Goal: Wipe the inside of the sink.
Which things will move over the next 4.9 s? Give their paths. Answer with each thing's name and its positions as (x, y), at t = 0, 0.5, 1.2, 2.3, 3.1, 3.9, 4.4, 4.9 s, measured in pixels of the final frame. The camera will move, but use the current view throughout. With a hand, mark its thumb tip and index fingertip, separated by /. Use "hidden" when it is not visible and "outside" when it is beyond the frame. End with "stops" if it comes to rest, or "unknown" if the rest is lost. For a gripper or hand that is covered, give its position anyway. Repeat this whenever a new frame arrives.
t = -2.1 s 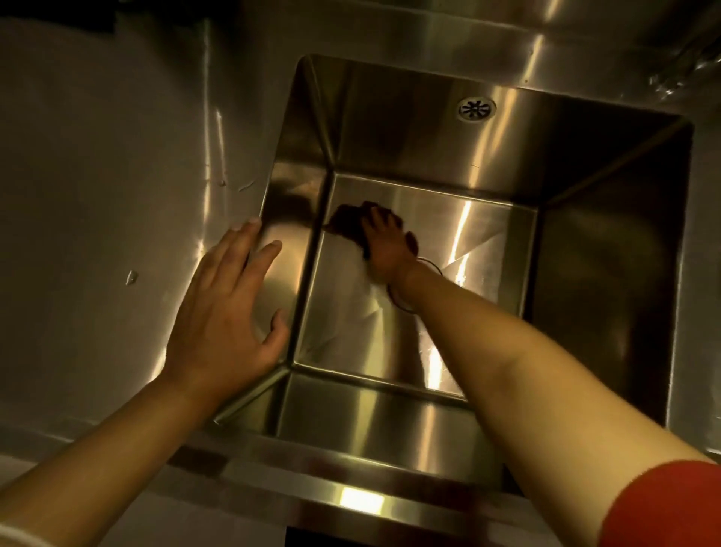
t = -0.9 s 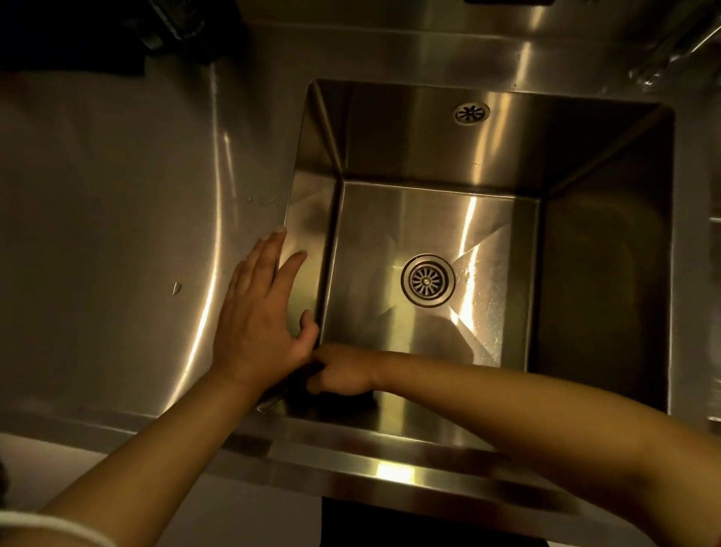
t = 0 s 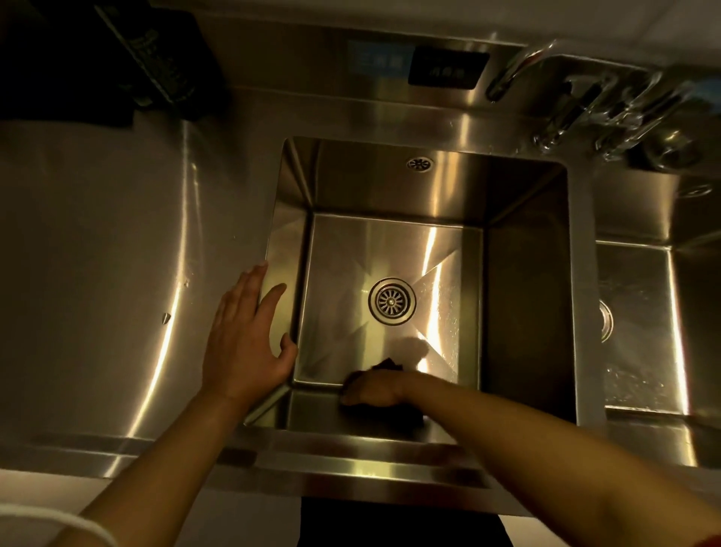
dark brown cleaning cloth: (377, 386) (394, 409) (514, 380) (611, 445) outside (719, 487) outside outside
left hand: (288, 336)/(281, 284) (287, 336)/(280, 287) (325, 359)/(317, 309) (575, 520)/(583, 447) (680, 515)/(663, 455) outside/(683, 469) outside outside
right hand: (344, 398)/(349, 397) (379, 412)/(378, 407) (511, 390)/(514, 356) (610, 504)/(615, 452) outside outside/(705, 471) outside outside

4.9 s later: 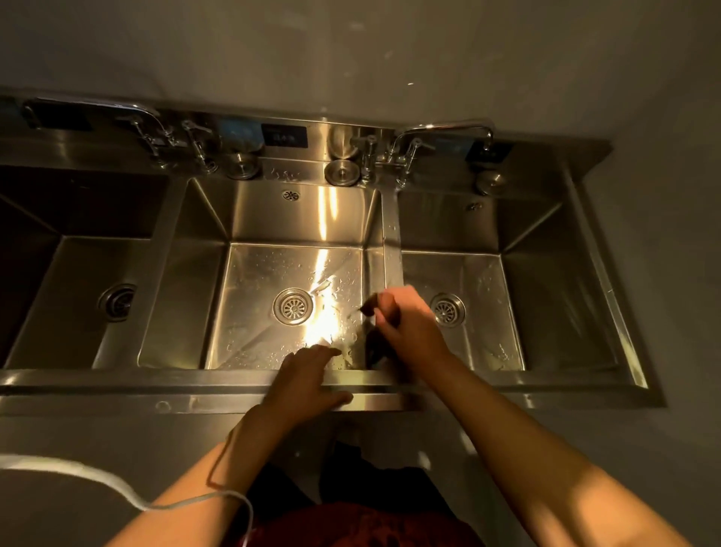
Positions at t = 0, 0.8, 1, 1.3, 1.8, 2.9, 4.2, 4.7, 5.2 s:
dark brown cleaning cloth: (383, 318) (390, 292) (392, 266) (390, 227) (384, 192) (310, 339) (191, 231) (199, 318) (184, 273)
left hand: (352, 396)/(341, 352) (385, 379)/(389, 336) (387, 360)/(395, 318) (390, 351)/(398, 303) (388, 353)/(398, 305) (281, 353)/(280, 343) (162, 277)/(161, 249) stops
right hand: (376, 312)/(377, 311) (384, 309)/(391, 292) (383, 277)/(391, 265) (383, 238)/(389, 224) (383, 207)/(390, 192) (307, 341)/(308, 332) (191, 214)/(199, 207) (199, 306)/(209, 302) (179, 254)/(186, 248)

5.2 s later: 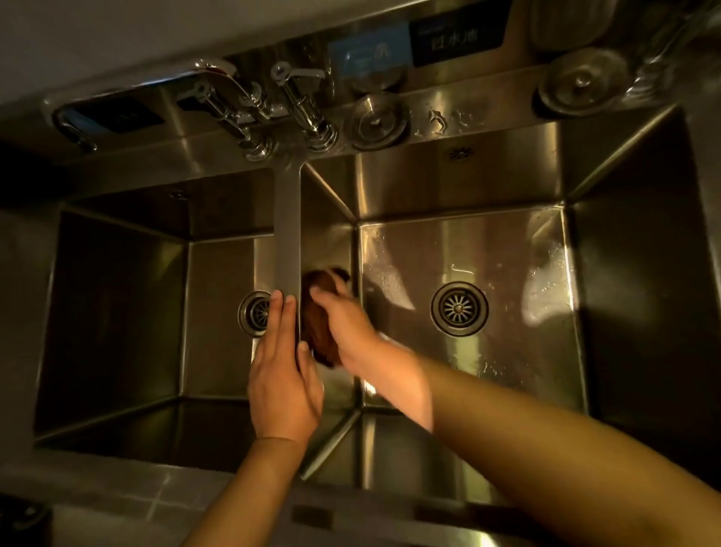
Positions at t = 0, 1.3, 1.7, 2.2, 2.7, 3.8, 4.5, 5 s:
dark brown cleaning cloth: (322, 314) (434, 405) (492, 433) (357, 431) (421, 394) (648, 254) (634, 402) (592, 218)
left hand: (302, 341)/(290, 300) (305, 342)/(289, 297) (304, 345)/(288, 298) (303, 345)/(287, 298) (303, 345)/(287, 299) (571, 474)/(548, 432) (591, 471)/(554, 447) (587, 470)/(546, 429)
right hand: (311, 289)/(317, 270) (427, 420)/(429, 422) (454, 443)/(456, 444) (341, 434)/(340, 428) (411, 377)/(409, 377) (606, 289)/(601, 269) (631, 415)/(634, 405) (589, 271)/(580, 231)

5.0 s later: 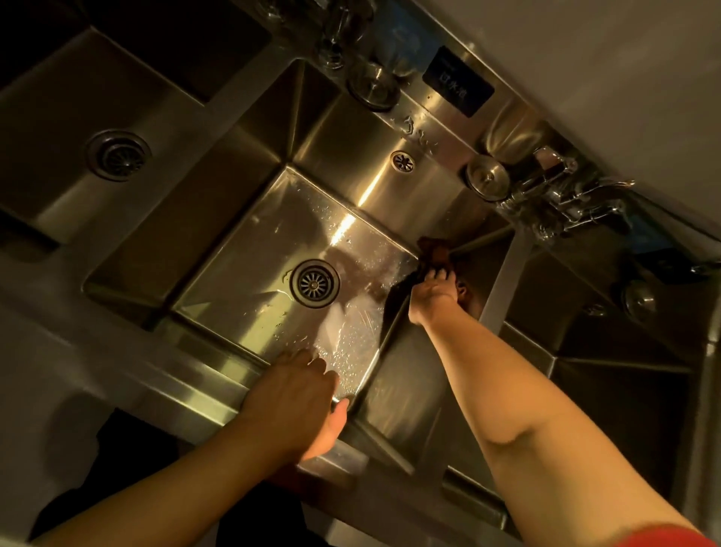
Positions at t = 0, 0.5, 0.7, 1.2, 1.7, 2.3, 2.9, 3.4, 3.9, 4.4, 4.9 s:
dark brown cleaning cloth: (439, 271) (368, 312) (355, 303) (381, 261) (382, 263) (293, 203) (249, 307) (319, 212) (214, 290) (361, 245) (307, 325)
left hand: (345, 400)/(330, 375) (345, 401)/(335, 381) (336, 362)/(340, 348) (233, 197)/(245, 134) (229, 197)/(222, 119) (231, 198)/(221, 118) (233, 199)/(219, 114) (230, 201)/(221, 117) (233, 206)/(220, 116) (231, 201)/(220, 115) (234, 199)/(220, 116)
right hand: (418, 301)/(428, 276) (354, 318)/(350, 319) (355, 307)/(352, 291) (378, 266)/(395, 248) (360, 272)/(394, 258) (267, 222)/(291, 196) (250, 341)/(243, 305) (297, 228)/(315, 204) (217, 318)/(211, 285) (350, 262)/(368, 238) (309, 358)/(308, 319)

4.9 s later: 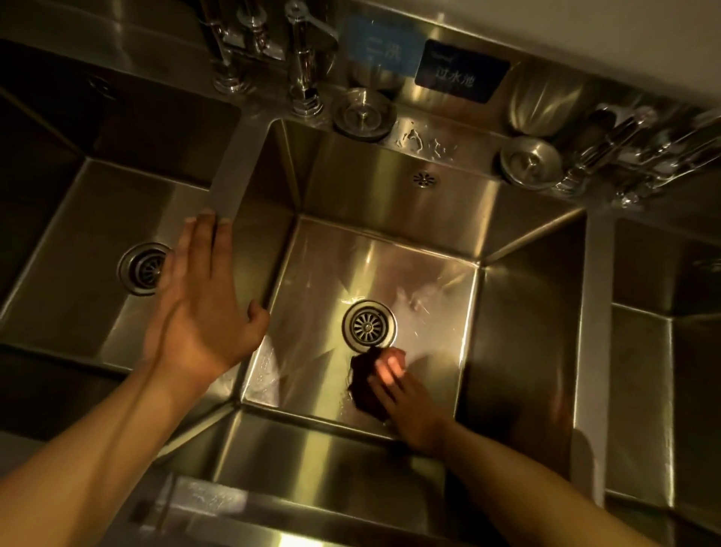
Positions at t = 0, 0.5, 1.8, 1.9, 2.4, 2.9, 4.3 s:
dark brown cleaning cloth: (375, 378) (290, 323) (275, 351) (278, 329) (436, 302) (387, 399) (447, 272)
right hand: (388, 413)/(374, 371) (298, 353)/(287, 317) (286, 379)/(268, 348) (286, 357)/(274, 326) (426, 324)/(441, 296) (403, 423)/(379, 397) (436, 286)/(460, 264)

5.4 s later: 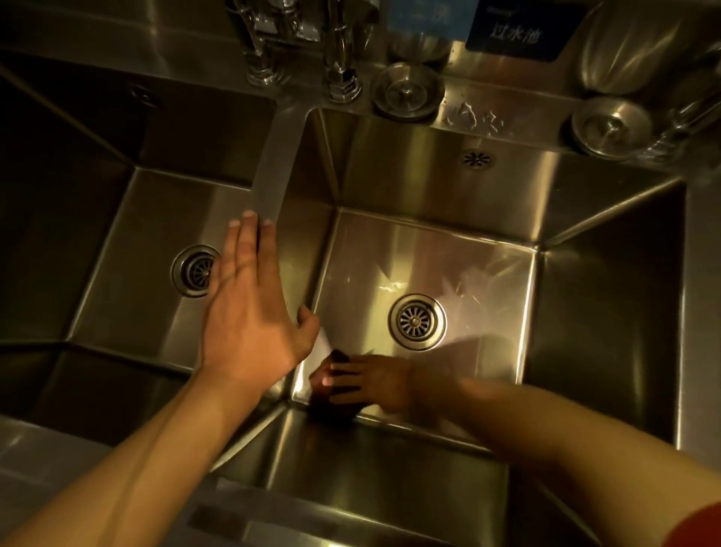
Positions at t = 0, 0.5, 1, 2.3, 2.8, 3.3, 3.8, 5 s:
dark brown cleaning cloth: (335, 386) (380, 259) (359, 344) (332, 315) (351, 389) (337, 485) (384, 537) outside
left hand: (308, 304)/(263, 220) (304, 304)/(259, 222) (302, 306)/(259, 223) (311, 310)/(263, 222) (301, 331)/(281, 242) (298, 484)/(305, 407) outside/(343, 521) outside
right hand: (369, 397)/(333, 390) (370, 290)/(379, 250) (388, 358)/(352, 343) (315, 339)/(318, 310) (348, 419)/(358, 381) (316, 534)/(342, 452) outside/(406, 503) outside

